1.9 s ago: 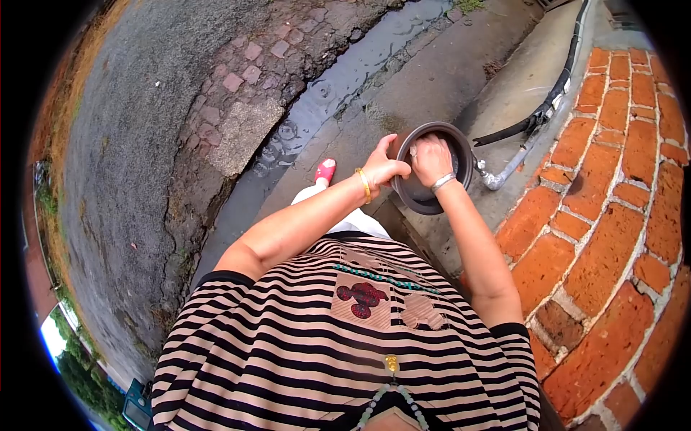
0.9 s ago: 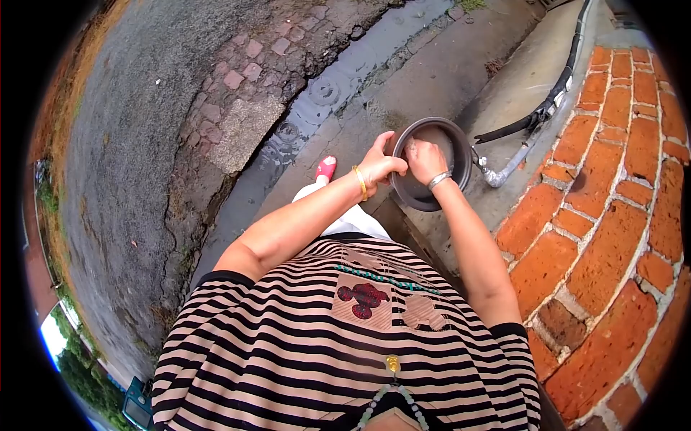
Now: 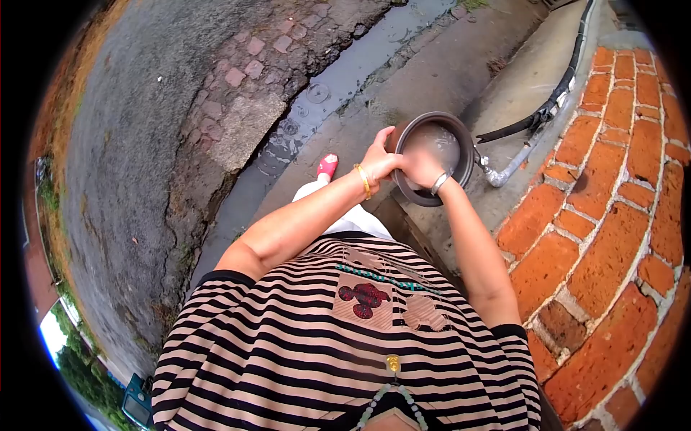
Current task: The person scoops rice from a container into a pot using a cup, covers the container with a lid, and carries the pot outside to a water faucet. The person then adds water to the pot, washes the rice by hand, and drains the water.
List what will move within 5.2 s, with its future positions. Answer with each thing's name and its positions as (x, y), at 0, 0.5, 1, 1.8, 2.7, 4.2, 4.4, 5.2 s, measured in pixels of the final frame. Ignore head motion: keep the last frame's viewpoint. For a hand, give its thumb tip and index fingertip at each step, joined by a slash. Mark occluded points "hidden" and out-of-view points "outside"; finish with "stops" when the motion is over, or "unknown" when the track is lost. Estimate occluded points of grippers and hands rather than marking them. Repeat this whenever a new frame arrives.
right hand: (398, 165)/(397, 157) (414, 144)/(416, 143) (401, 168)/(409, 166) (413, 131)/(424, 141) (403, 141)/(404, 142) (405, 140)/(408, 135) (409, 140)/(414, 133) (398, 137)/(400, 140)

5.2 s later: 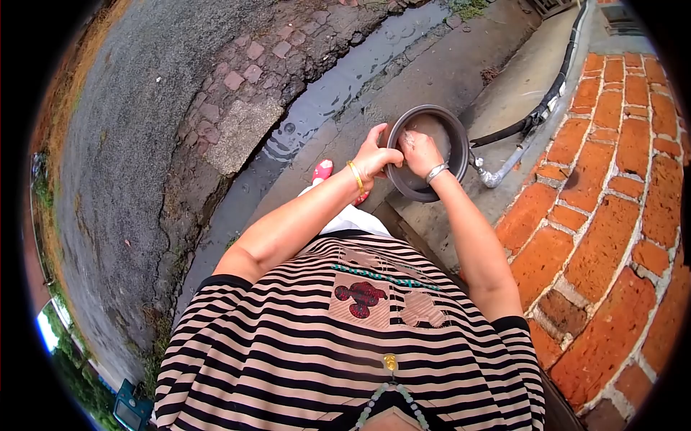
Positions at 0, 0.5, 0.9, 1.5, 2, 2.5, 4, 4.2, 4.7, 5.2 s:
dark metal rice pot: (426, 152) (427, 151) (421, 151) (421, 148) (421, 157) (430, 152) (410, 113) (399, 107) (363, 95) (319, 91)
left hand: (400, 160)/(387, 127) (401, 159)/(389, 128) (393, 158)/(382, 127) (395, 156)/(383, 124) (394, 164)/(383, 131) (401, 160)/(389, 127) (383, 117)/(368, 89) (373, 111)/(358, 89) (341, 102)/(328, 90) (303, 96)/(290, 96)
right hand: (399, 136)/(400, 139) (412, 134)/(417, 126) (388, 161)/(388, 157) (404, 137)/(405, 128) (386, 169)/(383, 160) (403, 135)/(405, 142) (398, 102)/(402, 94) (397, 92)/(402, 86) (367, 65)/(366, 60) (417, 63)/(412, 69)

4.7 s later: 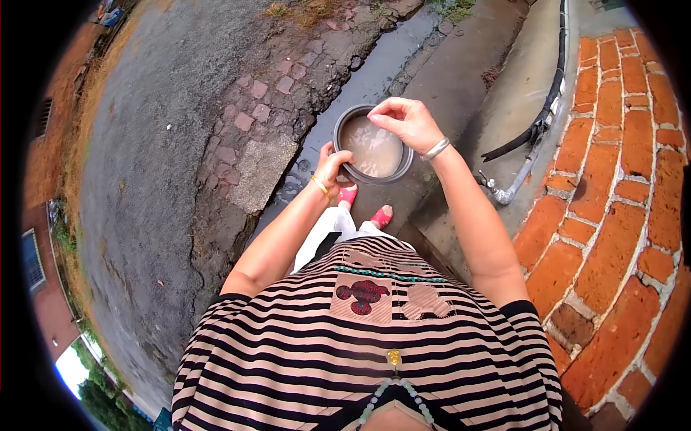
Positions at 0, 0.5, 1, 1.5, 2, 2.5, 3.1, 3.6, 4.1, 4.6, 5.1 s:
dark metal rice pot: (373, 145) (330, 141) (300, 145) (299, 151) (298, 153) (297, 155) (294, 156) (293, 156) (288, 157) (285, 157) (283, 159)
left hand: (353, 158)/(338, 144) (316, 150)/(304, 148) (294, 148)/(276, 154) (290, 153)/(278, 160) (289, 153)/(273, 162) (290, 156)/(266, 163) (285, 156)/(263, 162) (288, 155)/(262, 161) (283, 156)/(255, 160) (280, 157)/(252, 157) (280, 159)/(249, 161)
right hand: (371, 126)/(370, 120) (418, 107)/(414, 112) (462, 157)/(456, 160) (464, 161)/(459, 164) (466, 168)/(460, 172) (464, 173)/(459, 176) (458, 178)/(454, 181) (457, 183)/(453, 186) (454, 184)/(451, 187) (452, 186)/(448, 189) (451, 190)/(448, 192)

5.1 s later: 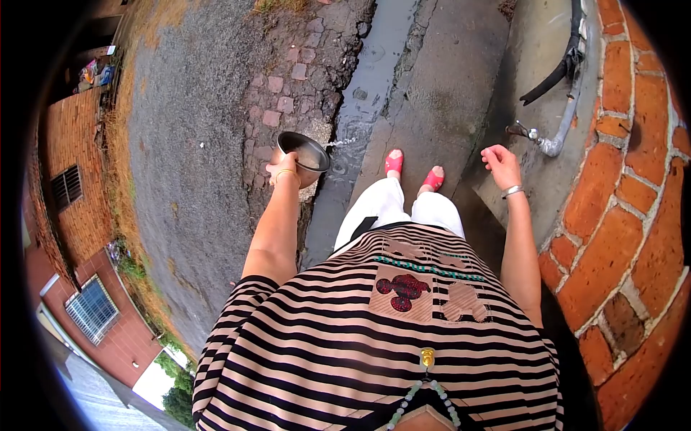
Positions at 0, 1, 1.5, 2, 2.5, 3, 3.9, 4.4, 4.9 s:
dark metal rice pot: (301, 156) (314, 155) (391, 125) (487, 134) (491, 127) (491, 126) (492, 128) (492, 132) (472, 144)
left hand: (297, 158)/(269, 167) (312, 154)/(283, 162) (380, 138)/(360, 131) (472, 140)/(451, 124) (478, 136)/(456, 119) (478, 135)/(454, 118) (477, 137)/(456, 119) (478, 139)/(457, 120) (456, 153)/(441, 133)
right hand: (487, 150)/(484, 154) (489, 158)/(486, 161) (528, 127)/(530, 118) (515, 131)/(520, 130) (519, 138)/(524, 144) (519, 138)/(523, 144) (517, 147)/(521, 143) (513, 132)/(521, 124) (486, 135)/(487, 130)

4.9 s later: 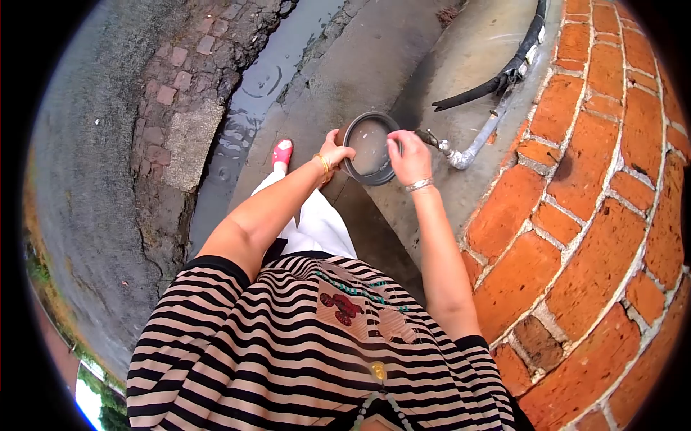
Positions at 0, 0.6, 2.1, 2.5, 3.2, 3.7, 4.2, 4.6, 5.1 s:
dark metal rice pot: (371, 148) (368, 184) (382, 184) (385, 194) (390, 178) (390, 181) (394, 182) (386, 190) (392, 190)
left hand: (352, 156)/(338, 131) (336, 196)/(329, 152) (346, 207)/(329, 154) (348, 213)/(337, 162) (353, 200)/(337, 150) (352, 203)/(337, 152) (355, 201)/(341, 154) (354, 206)/(334, 160) (354, 208)/(341, 163)
right hand: (391, 143)/(394, 137) (352, 179)/(361, 165) (346, 196)/(354, 174) (347, 173)/(345, 166) (362, 158)/(366, 139) (349, 178)/(346, 174) (366, 148)/(371, 141) (342, 193)/(350, 184) (360, 155)/(363, 159)

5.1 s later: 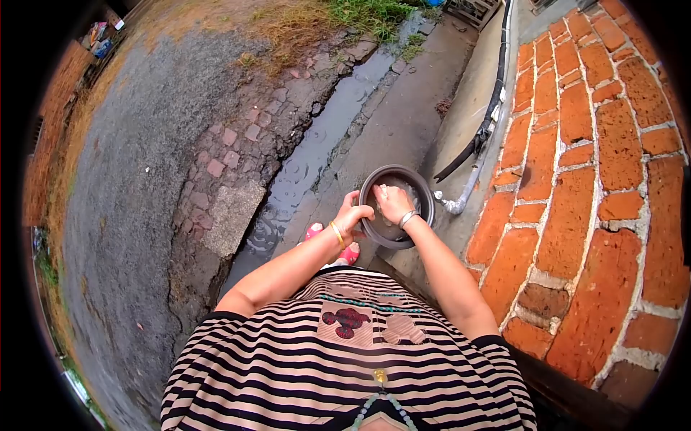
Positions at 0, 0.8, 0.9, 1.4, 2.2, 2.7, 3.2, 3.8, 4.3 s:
dark metal rice pot: (396, 207) (390, 213) (388, 215) (389, 207) (386, 216) (381, 204) stops
left hand: (371, 215)/(363, 194) (366, 218)/(355, 196) (364, 220)/(356, 198) (363, 215)/(354, 191) (360, 222)/(352, 198) (354, 213)/(346, 188) stops
right hand: (375, 188)/(378, 197) (361, 226)/(366, 221) (359, 228)/(358, 224) (369, 196)/(372, 199) (359, 227)/(357, 227) (378, 172)/(368, 197) (374, 181)/(368, 178) (351, 212)/(348, 209) (363, 184)/(370, 185)

